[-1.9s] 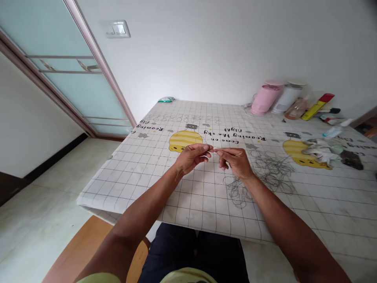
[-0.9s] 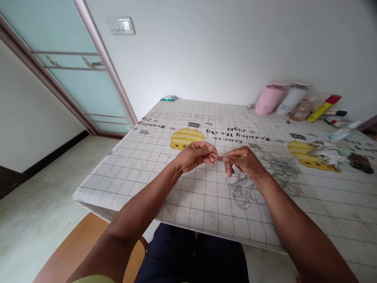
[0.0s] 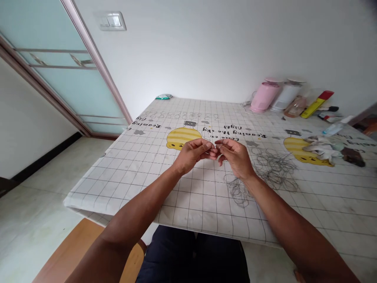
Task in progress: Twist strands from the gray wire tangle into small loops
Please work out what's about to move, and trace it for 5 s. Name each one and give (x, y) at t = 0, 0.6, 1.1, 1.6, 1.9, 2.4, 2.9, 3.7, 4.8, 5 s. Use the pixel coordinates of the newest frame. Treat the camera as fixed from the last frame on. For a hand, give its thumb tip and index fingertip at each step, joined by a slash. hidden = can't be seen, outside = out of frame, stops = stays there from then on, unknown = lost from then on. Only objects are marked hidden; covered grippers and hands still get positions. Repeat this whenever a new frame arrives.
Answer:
small gray wire loop: (214, 146) (218, 148) (216, 146) (216, 147) (215, 148) (213, 151) (219, 145) (226, 119) stops
small white stick: (214, 146) (216, 150) (215, 152) (216, 154) (213, 152) (208, 151) (205, 146) (210, 155) stops
left hand: (212, 144)/(214, 149) (214, 148)/(214, 153) (216, 149)/(214, 153) (216, 150)/(215, 153) (213, 149)/(213, 150) (208, 146)/(210, 149) (207, 144)/(207, 148) (214, 157)/(214, 155) stops
right hand: (217, 145)/(215, 144) (216, 149)/(210, 143) (217, 152)/(209, 143) (219, 152)/(210, 152) (215, 152)/(212, 145) (214, 150)/(218, 159) (218, 146)/(220, 153) (226, 123)/(227, 126) (227, 127)/(225, 120) (228, 126)/(227, 118)

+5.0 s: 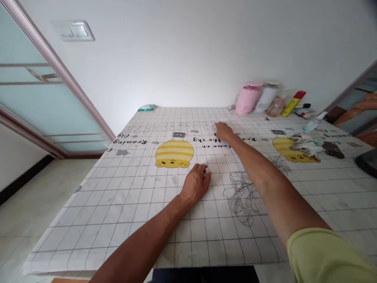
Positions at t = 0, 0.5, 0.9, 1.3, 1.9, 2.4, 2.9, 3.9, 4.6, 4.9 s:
thin gray wire strand: hidden hidden hidden (243, 159) (241, 170) (227, 169) (223, 170) (215, 167) stops
left hand: (209, 173)/(209, 169) (208, 172)/(208, 170) (206, 171)/(206, 169) (206, 171)/(206, 169) (205, 171)/(206, 169) (220, 178)/(220, 169) (216, 177)/(220, 168) (204, 162)/(205, 165) (210, 164)/(209, 167) (209, 163)/(207, 166)
right hand: (218, 133)/(215, 124) (257, 134)/(256, 135) unknown

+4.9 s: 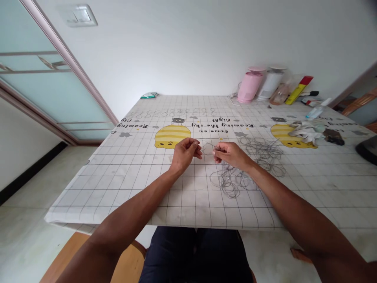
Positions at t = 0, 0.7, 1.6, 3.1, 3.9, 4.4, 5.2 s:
thin gray wire strand: (207, 147) (205, 145) (217, 143) (214, 149) (215, 152) (218, 149) (218, 149)
left hand: (201, 141)/(200, 145) (197, 138)/(196, 142) (203, 145)/(201, 148) (207, 144)/(211, 149) (213, 154)/(210, 156) (215, 157)/(212, 158) (213, 153)/(215, 150)
right hand: (211, 154)/(215, 156) (216, 147)/(214, 152) (229, 135)/(230, 141) (213, 147)/(218, 156) (216, 143)/(219, 153) (222, 139)/(223, 150) (220, 140)/(222, 149)

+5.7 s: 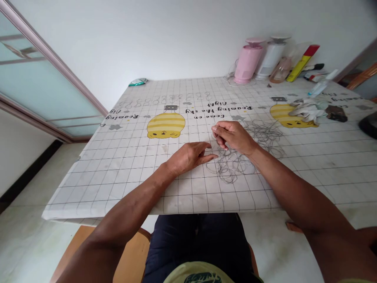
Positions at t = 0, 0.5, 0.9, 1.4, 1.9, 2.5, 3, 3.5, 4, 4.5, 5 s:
thin gray wire strand: (213, 138) (215, 135) (214, 135) (209, 135) (206, 137) (211, 155) (209, 168) (207, 129) (202, 131) (204, 132) (206, 134)
small white stick: hidden hidden hidden (209, 138) (206, 137) (213, 155) (209, 147) (206, 139) (202, 131) (204, 134) (207, 136)
left hand: (217, 158)/(212, 151) (218, 156)/(214, 143) (215, 149)/(215, 142) (206, 131)/(210, 138) (206, 136)/(206, 141) (211, 158)/(208, 162) (205, 172)/(205, 173) (187, 124)/(200, 128) (194, 126)/(198, 128) (200, 130)/(204, 134) (203, 132)/(205, 133)
right hand: (211, 127)/(218, 138) (214, 124)/(218, 135) (213, 124)/(216, 134) (211, 125)/(208, 130) (210, 130)/(204, 134) (220, 154)/(214, 155) (225, 168)/(218, 170) (220, 129)/(214, 128) (208, 128)/(200, 133) (206, 131)/(204, 128) (207, 132)/(207, 121)

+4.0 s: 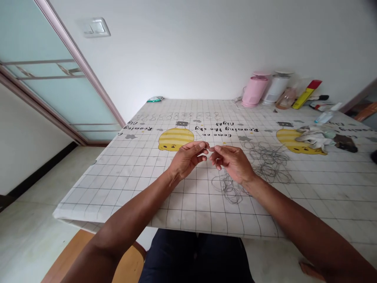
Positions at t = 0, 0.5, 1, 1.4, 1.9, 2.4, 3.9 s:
small white stick: (210, 149) (212, 152) (214, 154) (215, 154) (214, 156) (212, 156) (209, 156)
left hand: (204, 144)/(207, 146) (209, 148)/(211, 152) (212, 150)/(213, 150) (214, 152)/(215, 152) (215, 154)/(215, 155) (213, 155)/(214, 156) (210, 152)/(210, 154)
right hand: (216, 147)/(209, 150) (214, 149)/(212, 146) (215, 150)/(215, 140) (217, 154)/(211, 149) (216, 154)/(214, 146) (219, 160)/(212, 162) (211, 152)/(216, 164)

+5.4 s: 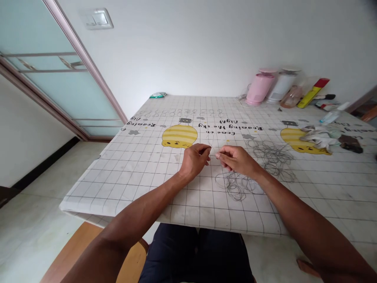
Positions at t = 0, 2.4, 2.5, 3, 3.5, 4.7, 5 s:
thin gray wire strand: hidden hidden hidden (231, 150) (229, 148) (222, 141) (221, 144)
small white stick: hidden (133, 122) (143, 123) (206, 146) (205, 146) (215, 138) (217, 141)
left hand: (210, 150)/(212, 152) (132, 123)/(135, 121) (146, 123)/(147, 121) (207, 147)/(207, 148) (206, 148)/(208, 144) (217, 138)/(218, 139) (219, 139)/(219, 141)
right hand: (216, 155)/(220, 160) (200, 166)/(201, 170) (211, 151)/(211, 156) (233, 148)/(236, 150) (233, 148)/(233, 150) (227, 144)/(224, 144) (225, 143)/(223, 149)

